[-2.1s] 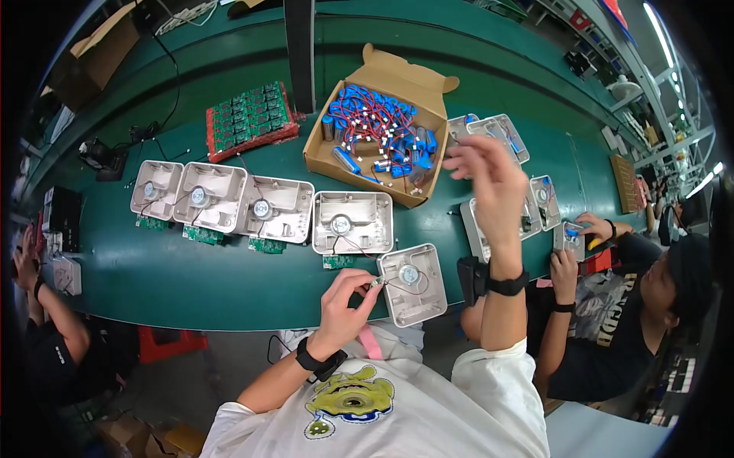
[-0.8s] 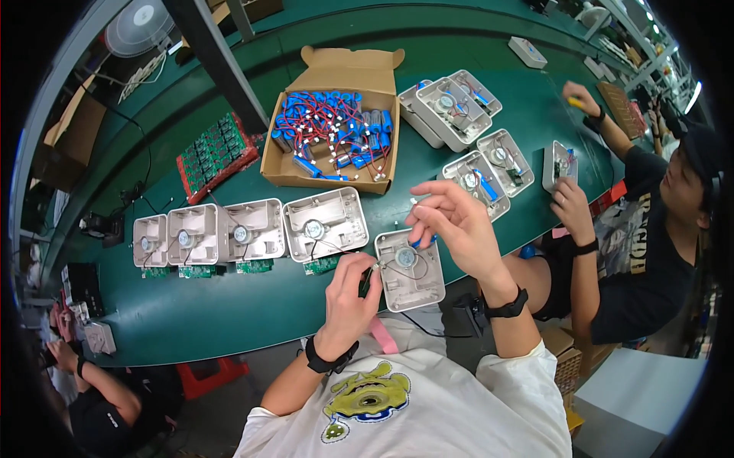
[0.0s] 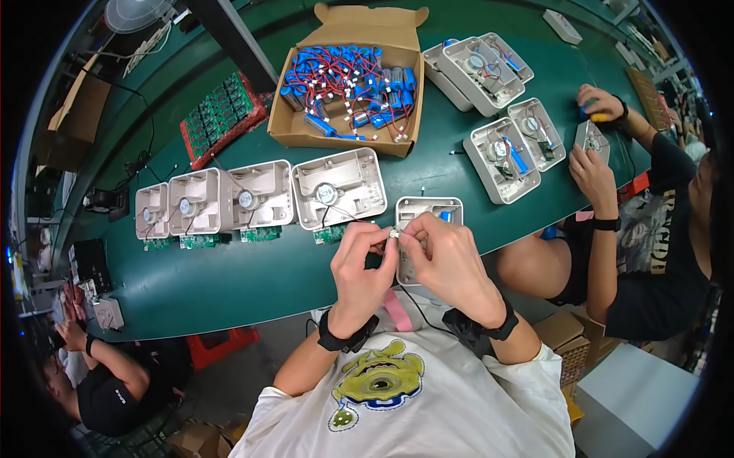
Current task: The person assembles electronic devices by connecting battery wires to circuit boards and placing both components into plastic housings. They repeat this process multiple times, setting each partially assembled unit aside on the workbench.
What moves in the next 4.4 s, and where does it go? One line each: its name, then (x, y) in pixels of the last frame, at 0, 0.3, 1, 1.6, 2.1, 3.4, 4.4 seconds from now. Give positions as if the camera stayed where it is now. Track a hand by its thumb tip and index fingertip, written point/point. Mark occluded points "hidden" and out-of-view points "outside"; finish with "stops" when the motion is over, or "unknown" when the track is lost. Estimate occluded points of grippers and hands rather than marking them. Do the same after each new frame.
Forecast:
white plastic housing with speaker: (429, 235) (429, 235) (429, 235) (424, 233) (470, 188) (472, 164) (472, 164)
blue battery with wires: (445, 218) (445, 222) (441, 232) (442, 232) (482, 183) (493, 162) (493, 162)
small green circuit board: (382, 243) (386, 249) (387, 241) (438, 231) (475, 223) (496, 193) (496, 193)
small green circuit board: (330, 235) (330, 235) (330, 235) (330, 235) (330, 235) (340, 233) (351, 226)
left hand: (392, 240)/(387, 230) (395, 245)/(391, 235) (393, 244)/(389, 235) (418, 276)/(418, 270) (364, 258)/(367, 241) (351, 234)/(355, 212) (358, 236)/(354, 218)
right hand: (409, 238)/(413, 236) (411, 238)/(412, 237) (460, 254)/(467, 220) (416, 293)/(450, 236) (464, 226)/(488, 195) (419, 197)/(415, 187) (398, 239)/(396, 233)

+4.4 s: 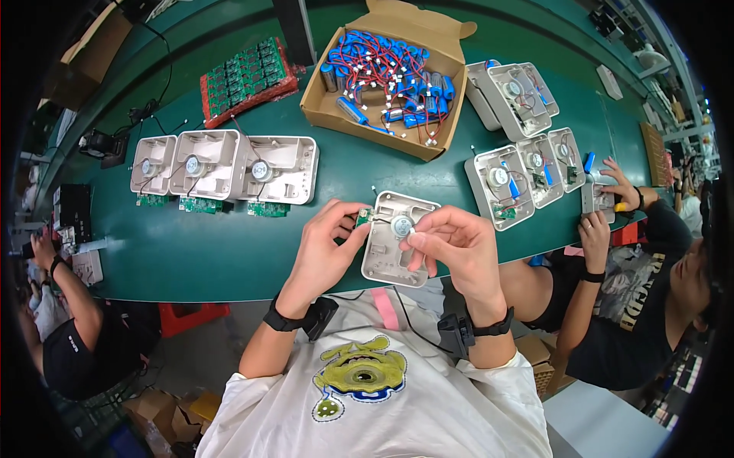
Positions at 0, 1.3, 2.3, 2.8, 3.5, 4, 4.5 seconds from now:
right hand: (415, 239)/(413, 233) (385, 222)/(387, 220) (404, 110)/(393, 105) (474, 67)/(464, 65) (466, 194)/(459, 192) (440, 205)/(435, 199) (393, 237)/(397, 232)

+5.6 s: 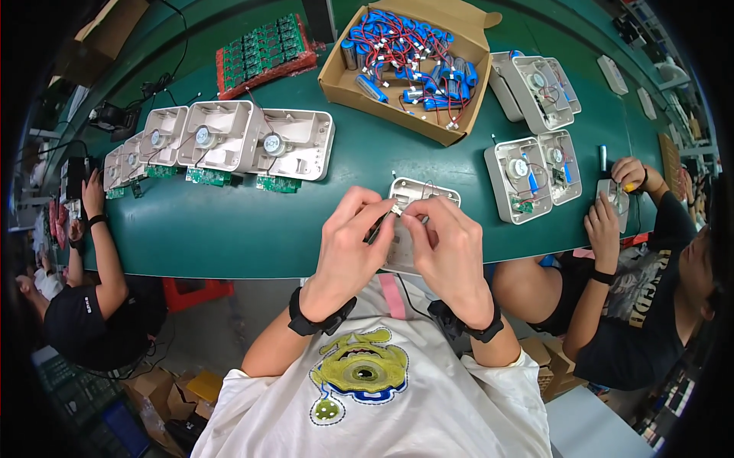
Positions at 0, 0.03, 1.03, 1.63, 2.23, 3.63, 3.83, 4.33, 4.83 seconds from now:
white plastic housing with speaker: (420, 223) (420, 223) (420, 223) (428, 235) (422, 226) (518, 180) stops
white plastic housing with speaker: (291, 144) (291, 144) (291, 144) (291, 144) (291, 144) (371, 197) (393, 218) (407, 224) (407, 224)
blue battery with wires: hidden hidden hidden (442, 193) (439, 216) (532, 178) stops
small green circuit board: (383, 220) (383, 219) (382, 226) (389, 238) (425, 260) (524, 197) stops
small green circuit board: (278, 183) (278, 183) (278, 183) (278, 183) (278, 183) (328, 206) (352, 202) (360, 196) (367, 205)
left hand: (388, 220)/(395, 201) (388, 220)/(395, 201) (389, 222)/(394, 206) (394, 217)/(391, 208) (414, 255)/(404, 259) (361, 249)/(361, 240) (350, 240)/(343, 218) (363, 206)/(363, 191) (370, 214)/(370, 200)
right hand: (410, 217)/(414, 214) (411, 217)/(414, 214) (414, 224)/(416, 204) (440, 213)/(449, 184) (406, 284)/(449, 221) (402, 197)/(413, 171) (409, 186)/(410, 172) (443, 180)/(426, 175) (395, 213)/(396, 214)

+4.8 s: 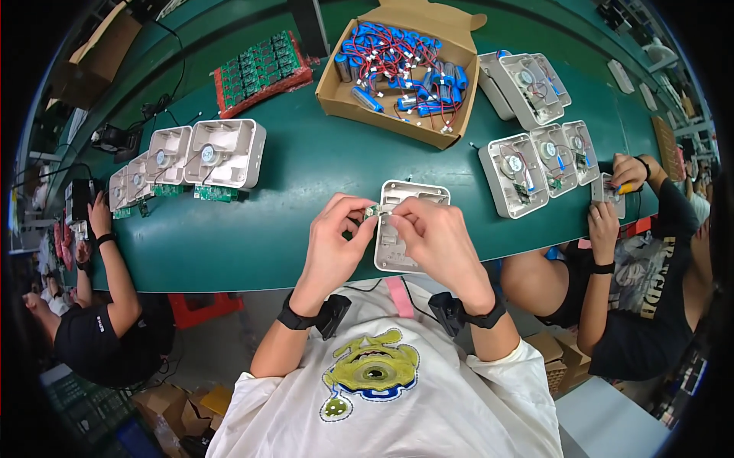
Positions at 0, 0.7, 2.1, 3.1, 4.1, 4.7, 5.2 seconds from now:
blue battery with wires: hidden hidden (451, 181) hidden (441, 227) (425, 221) (413, 204)
small green circuit board: (370, 212) (376, 219) (369, 217) (375, 221) (368, 226) (379, 240) hidden
left hand: (374, 220)/(373, 207) (375, 224)/(379, 210) (370, 226)/(373, 207) (378, 227)/(381, 208) (377, 223)/(382, 206) (378, 232)/(378, 221) (417, 261)/(447, 226)
right hand: (398, 218)/(399, 219) (396, 217)/(397, 217) (479, 118)/(466, 126) (389, 228)/(391, 221) (425, 231)/(422, 203) (445, 268)/(447, 226) (462, 276)/(477, 245)

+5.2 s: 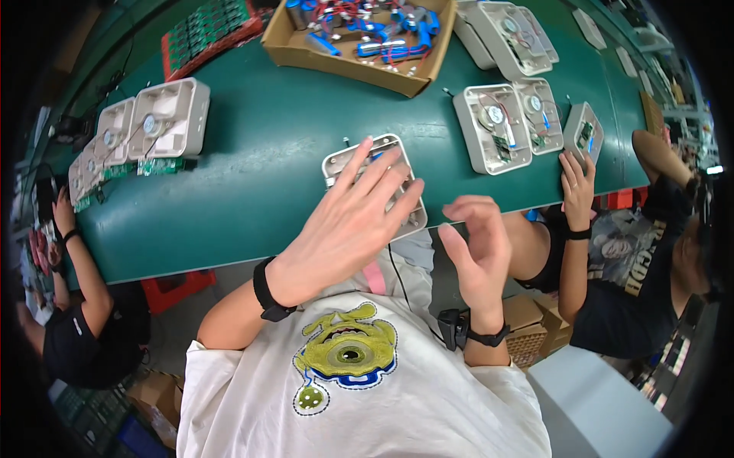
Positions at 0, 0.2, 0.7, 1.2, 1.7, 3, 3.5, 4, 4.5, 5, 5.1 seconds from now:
white plastic housing with speaker: (374, 190) (373, 187) (371, 186) (376, 190) (387, 204) (408, 213) stops
left hand: (383, 223)/(416, 182) (396, 213)/(412, 186) (389, 217)/(414, 189) (395, 211)/(407, 194) (386, 210)/(428, 179) (392, 210)/(411, 186) (397, 209)/(418, 182) (395, 211)/(417, 184) (402, 211)/(413, 189) (406, 211)/(408, 194) (405, 211)/(407, 194)
right hand: (436, 240)/(452, 204) (416, 241)/(435, 197) (396, 247)/(423, 191) (400, 242)/(423, 190) (409, 233)/(432, 185) (363, 258)/(387, 265) (379, 249)/(398, 261) (412, 223)/(424, 249) (466, 209)/(454, 256) (491, 226)/(458, 263) (493, 233)/(460, 268)

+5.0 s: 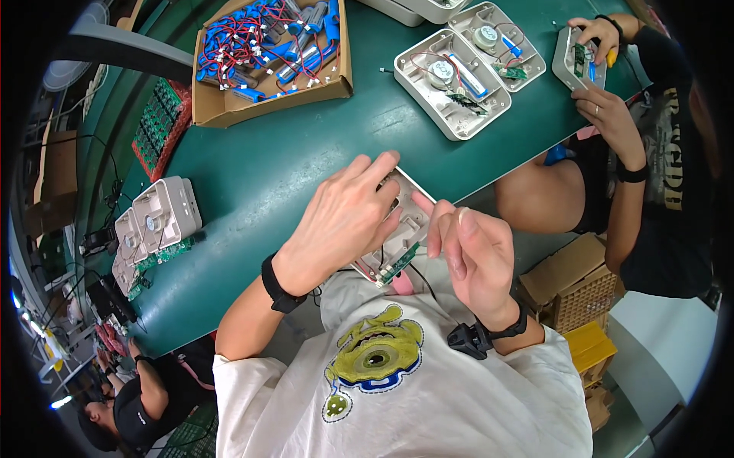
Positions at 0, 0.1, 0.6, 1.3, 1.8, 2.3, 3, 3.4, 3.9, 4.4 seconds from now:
white plastic housing with speaker: (384, 223) (384, 222) (382, 224) (379, 225) (384, 192) (393, 145) (428, 124) (447, 102) (466, 86) (466, 86)
blue battery with wires: hidden hidden (366, 210) (363, 206) (378, 168) (405, 126) (439, 110) hidden hidden hidden
small green circuit board: (399, 263) (399, 263) (399, 263) (371, 271) (370, 231) (381, 162) (437, 127) hidden hidden hidden
small green circuit board: (173, 250) (173, 250) (173, 250) (173, 250) (173, 250) (173, 250) (173, 250) (173, 250) (173, 250) (193, 224)
left hand: (392, 212)/(386, 194) (392, 212)/(385, 195) (370, 223)/(367, 187) (360, 276)/(327, 195) (346, 236)/(335, 161) (301, 242)/(285, 210) (300, 253)/(288, 230) (314, 247)/(301, 224) (284, 249)/(271, 231) (193, 225)/(180, 219)
right hand: (467, 209)/(448, 258) (471, 216)/(452, 262) (437, 209)/(444, 172) (420, 255)/(386, 160) (396, 240)/(400, 158) (382, 194)/(416, 146) (415, 174)/(449, 124) (440, 145)/(478, 94) (348, 221)/(326, 165) (197, 222)/(149, 186)

